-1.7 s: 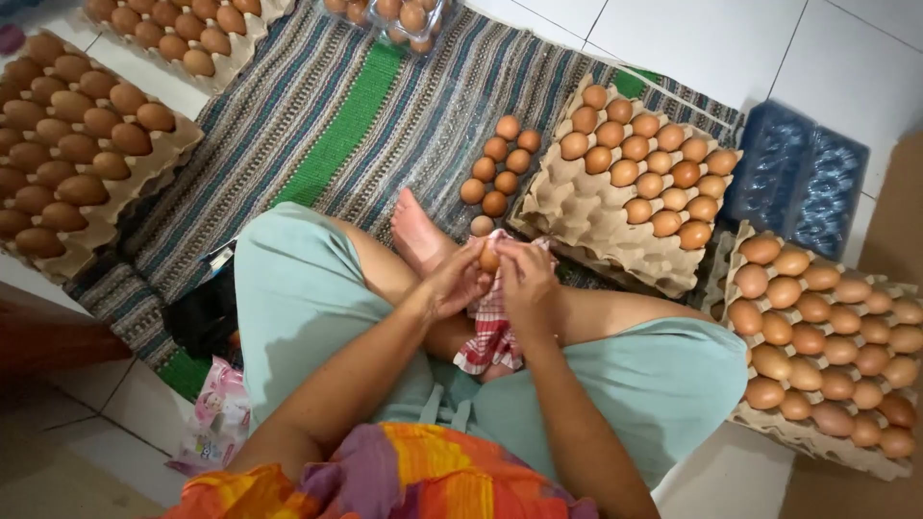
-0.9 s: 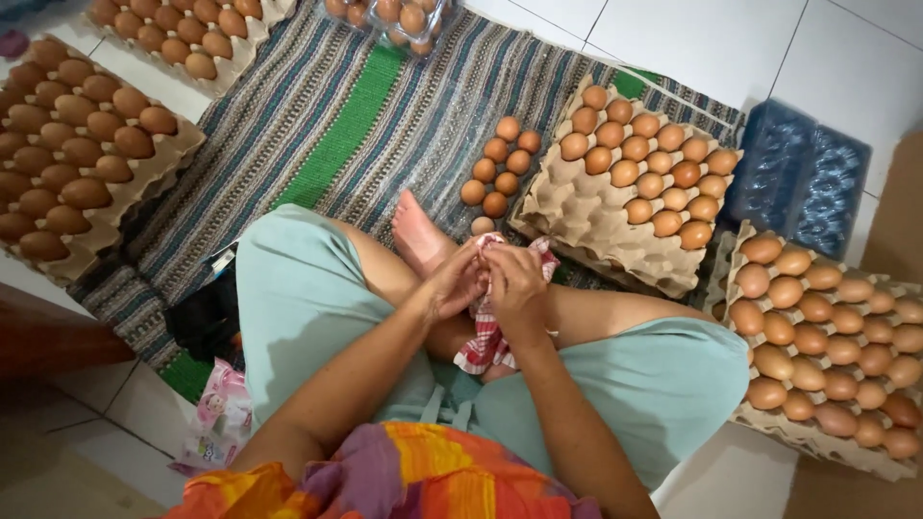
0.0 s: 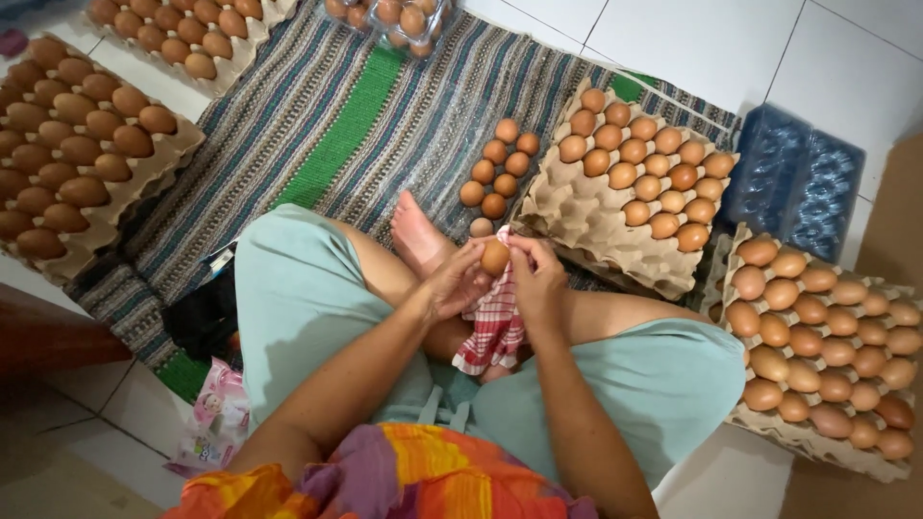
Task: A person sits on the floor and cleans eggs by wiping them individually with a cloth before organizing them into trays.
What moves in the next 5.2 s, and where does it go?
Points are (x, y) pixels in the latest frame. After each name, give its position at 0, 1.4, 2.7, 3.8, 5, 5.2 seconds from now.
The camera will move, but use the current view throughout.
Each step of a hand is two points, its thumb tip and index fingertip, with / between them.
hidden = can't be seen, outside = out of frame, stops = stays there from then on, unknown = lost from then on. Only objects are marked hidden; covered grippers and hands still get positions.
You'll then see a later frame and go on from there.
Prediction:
right hand: (515, 249)/(508, 240) (492, 256)/(486, 253) (484, 262)/(478, 258) (501, 254)/(496, 248) (517, 251)/(510, 242) (488, 261)/(479, 256)

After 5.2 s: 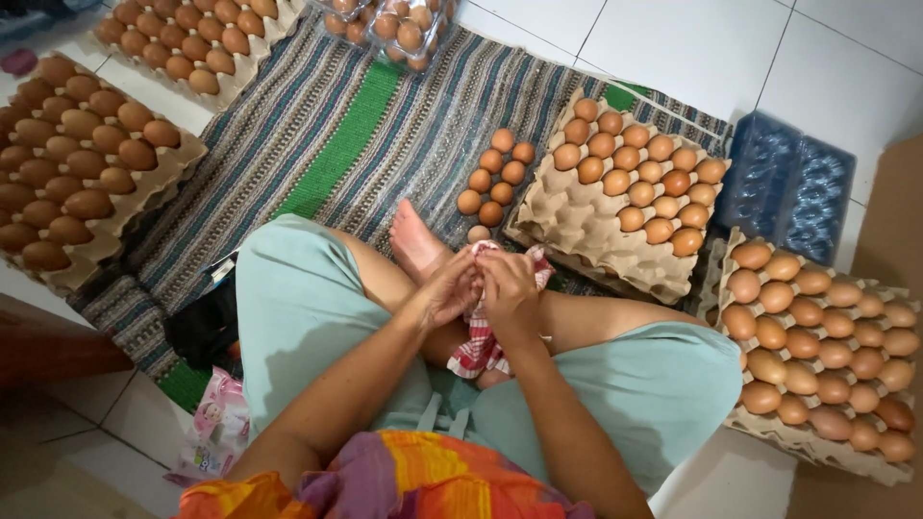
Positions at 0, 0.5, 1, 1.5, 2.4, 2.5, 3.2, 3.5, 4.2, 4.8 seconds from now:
left hand: (477, 252)/(482, 247) (484, 251)/(489, 247) (487, 252)/(494, 243) (483, 249)/(489, 253) (485, 253)/(497, 244) (483, 250)/(494, 246) (480, 251)/(486, 257) (479, 248)/(487, 254) (500, 268)/(502, 239) (499, 273)/(499, 245)
right hand: (485, 265)/(476, 261) (507, 259)/(500, 251) (518, 256)/(509, 248) (497, 260)/(492, 253) (515, 254)/(507, 246) (506, 257)/(499, 250) (499, 256)/(491, 252) (498, 257)/(491, 254) (512, 254)/(504, 246) (514, 254)/(508, 246)

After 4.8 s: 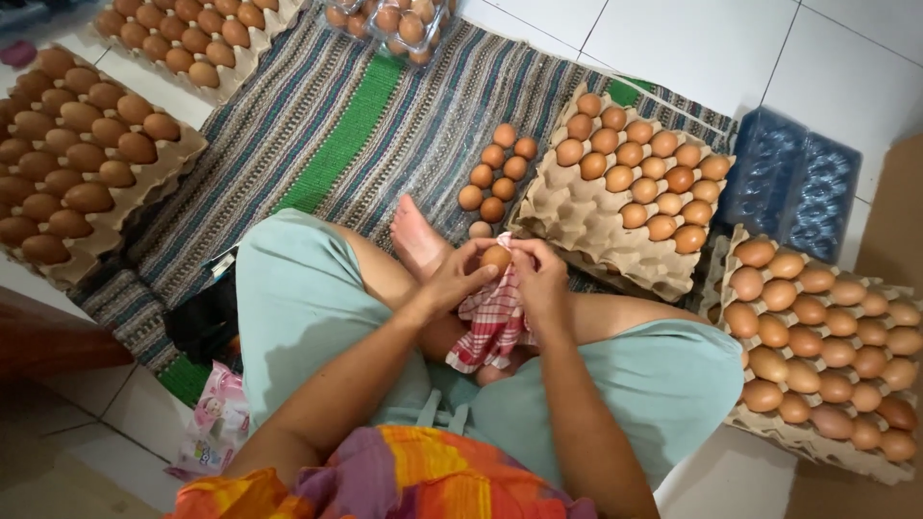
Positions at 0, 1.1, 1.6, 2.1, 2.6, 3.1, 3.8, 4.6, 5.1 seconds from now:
left hand: (500, 269)/(500, 241) (491, 251)/(496, 232) (488, 251)/(488, 238) (490, 250)/(490, 240) (494, 257)/(488, 249) (490, 252)/(493, 240) (494, 250)/(495, 241) (477, 248)/(482, 238) (489, 249)/(497, 238)
right hand: (515, 250)/(509, 242) (498, 251)/(491, 247) (489, 250)/(482, 244) (502, 252)/(494, 246) (515, 251)/(510, 242) (517, 248)/(511, 241) (516, 247)/(509, 241) (480, 260)/(474, 257) (515, 251)/(508, 243)

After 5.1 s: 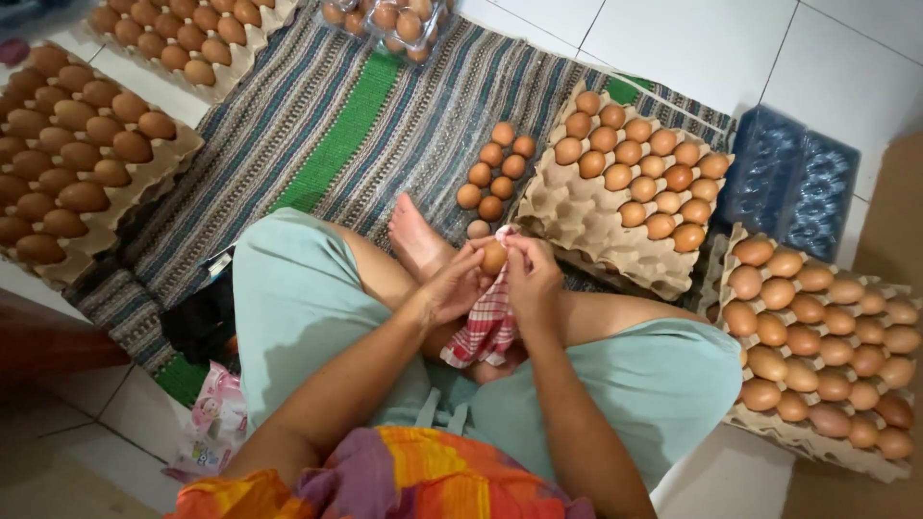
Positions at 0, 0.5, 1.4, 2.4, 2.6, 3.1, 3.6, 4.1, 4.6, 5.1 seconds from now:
left hand: (488, 248)/(496, 236) (484, 240)/(493, 234) (482, 244)/(487, 246) (480, 239)/(485, 240) (484, 244)/(489, 242) (483, 243)/(495, 231) (480, 244)/(483, 241) (479, 244)/(478, 247) (485, 243)/(488, 245) (484, 244)/(488, 252)
right hand: (514, 249)/(508, 242) (509, 247)/(505, 242) (502, 250)/(495, 245) (500, 248)/(494, 243) (514, 247)/(507, 240) (515, 245)/(509, 237) (491, 252)/(482, 247) (486, 256)/(477, 253) (503, 250)/(494, 246) (514, 248)/(505, 240)

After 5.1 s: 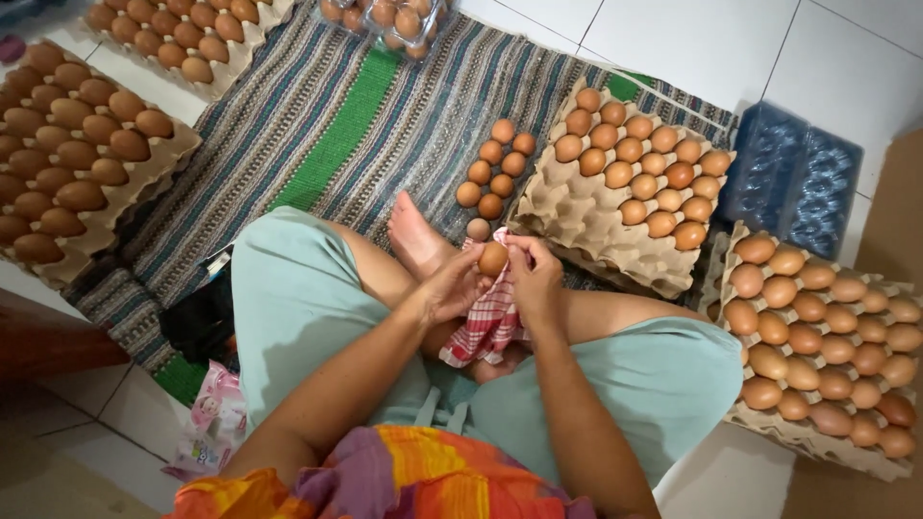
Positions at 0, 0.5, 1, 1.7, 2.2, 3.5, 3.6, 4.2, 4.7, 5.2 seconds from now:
right hand: (514, 247)/(505, 239) (504, 250)/(498, 246) (491, 255)/(483, 250) (511, 248)/(504, 242) (484, 253)/(476, 249) (490, 251)/(481, 249) (509, 248)/(501, 243) (506, 248)/(499, 243) (501, 245)/(493, 245) (495, 253)/(486, 249)

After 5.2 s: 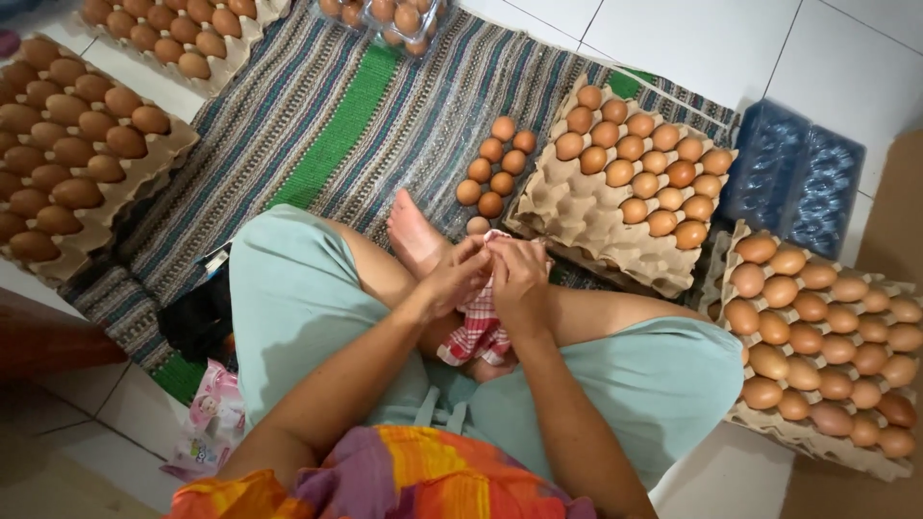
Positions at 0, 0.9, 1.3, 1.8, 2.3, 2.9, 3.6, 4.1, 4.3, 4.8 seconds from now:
right hand: (495, 251)/(486, 247) (517, 247)/(511, 237) (498, 248)/(491, 243) (494, 251)/(484, 246) (505, 255)/(497, 249) (505, 255)/(497, 248) (515, 249)/(508, 240) (513, 246)/(505, 239) (510, 248)/(502, 242) (517, 241)/(510, 234)

